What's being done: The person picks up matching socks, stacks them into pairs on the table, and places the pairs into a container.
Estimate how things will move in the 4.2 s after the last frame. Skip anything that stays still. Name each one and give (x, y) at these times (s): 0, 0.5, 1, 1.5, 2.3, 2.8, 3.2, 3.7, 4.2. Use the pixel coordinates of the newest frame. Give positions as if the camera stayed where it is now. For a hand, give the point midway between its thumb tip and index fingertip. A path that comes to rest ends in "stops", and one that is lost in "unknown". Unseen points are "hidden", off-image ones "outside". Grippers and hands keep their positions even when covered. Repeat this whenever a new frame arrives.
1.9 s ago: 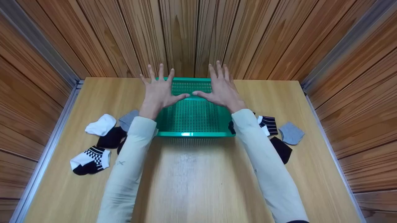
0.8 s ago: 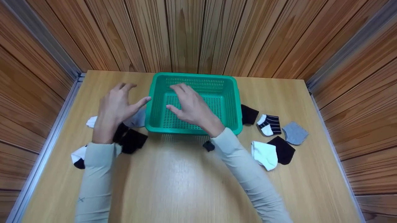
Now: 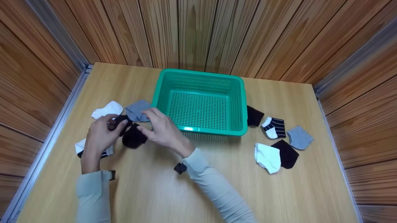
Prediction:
black ankle sock: (134, 137) (134, 137) (135, 135) (134, 136) (147, 143) (175, 153) (188, 154) stops
left hand: (125, 118) (123, 132) (129, 137) (130, 139) (143, 142) (172, 150) (183, 151) (182, 149) (186, 149)
right hand: (142, 121) (137, 133) (147, 131) (147, 139) (158, 147) (184, 157) (197, 158) (197, 159) (189, 152)

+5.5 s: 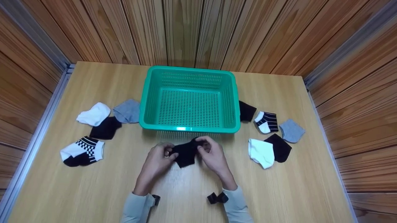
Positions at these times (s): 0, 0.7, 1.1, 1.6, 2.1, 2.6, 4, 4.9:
black ankle sock: (185, 153) (191, 155) stops
left hand: (179, 151) (178, 152) (179, 154) (175, 150) (169, 148) (170, 146) (181, 160) (179, 155)
right hand: (200, 144) (211, 147) (210, 150) (211, 151) (211, 152) (216, 149) (210, 160) (213, 155)

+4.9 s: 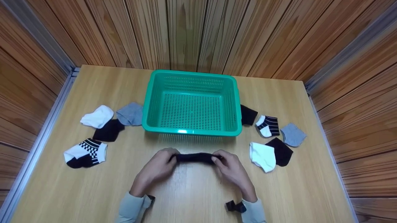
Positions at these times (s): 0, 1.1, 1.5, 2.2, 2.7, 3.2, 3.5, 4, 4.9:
black ankle sock: (194, 158) (189, 159) (189, 160) (187, 156) (184, 157) (180, 152) stops
left hand: (181, 158) (176, 158) (174, 160) (173, 154) (170, 151) (156, 146) (143, 141) (122, 133) (110, 128)
right hand: (214, 158) (212, 160) (213, 160) (213, 156) (209, 153) (199, 146) (192, 137) (153, 136) (121, 133)

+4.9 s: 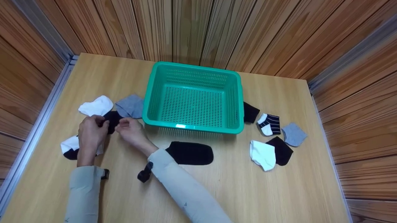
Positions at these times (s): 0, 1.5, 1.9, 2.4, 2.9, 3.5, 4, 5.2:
black ankle sock: (112, 120) (135, 133) (153, 146) (179, 155) (186, 156) (185, 157) (185, 158) (189, 164)
left hand: (109, 119) (127, 128) (147, 141) (172, 152) (188, 154) (187, 151) (183, 150) (169, 158)
right hand: (121, 126) (146, 131) (164, 145) (190, 154) (190, 157) (189, 158) (192, 157) (215, 161)

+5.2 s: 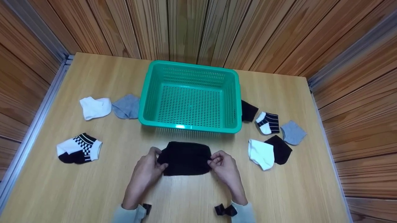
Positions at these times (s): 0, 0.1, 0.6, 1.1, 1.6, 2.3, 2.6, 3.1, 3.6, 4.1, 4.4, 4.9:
black ankle sock: (185, 165) (186, 165) (187, 165) (186, 165) (186, 163) (186, 158) (185, 156) (186, 155) (185, 150) stops
left hand: (167, 159) (166, 158) (175, 166) (177, 165) (176, 161) (174, 160) (170, 159) (172, 153) (169, 145) stops
right hand: (213, 161) (213, 161) (207, 162) (202, 167) (202, 166) (202, 161) (205, 160) (205, 162) (210, 149) (209, 148) (208, 150) (208, 151)

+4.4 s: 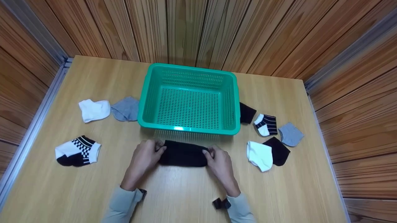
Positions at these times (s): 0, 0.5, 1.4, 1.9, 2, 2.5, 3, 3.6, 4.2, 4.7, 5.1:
black ankle sock: hidden hidden (186, 161) (187, 162) (187, 163) (186, 164) (185, 165) (188, 155) (192, 125) (194, 104) (194, 99)
black ankle sock: (184, 154) (183, 154) (184, 158) (184, 159) (184, 159) (185, 156) (185, 156) (190, 148) (192, 120) (193, 100) (191, 96)
left hand: (167, 148) (167, 147) (171, 157) (171, 157) (170, 157) (169, 157) (170, 155) (172, 148) (174, 117) (174, 98) (173, 92)
right hand: (207, 152) (207, 152) (207, 158) (210, 158) (210, 159) (211, 157) (211, 157) (218, 147) (221, 122) (219, 99) (213, 94)

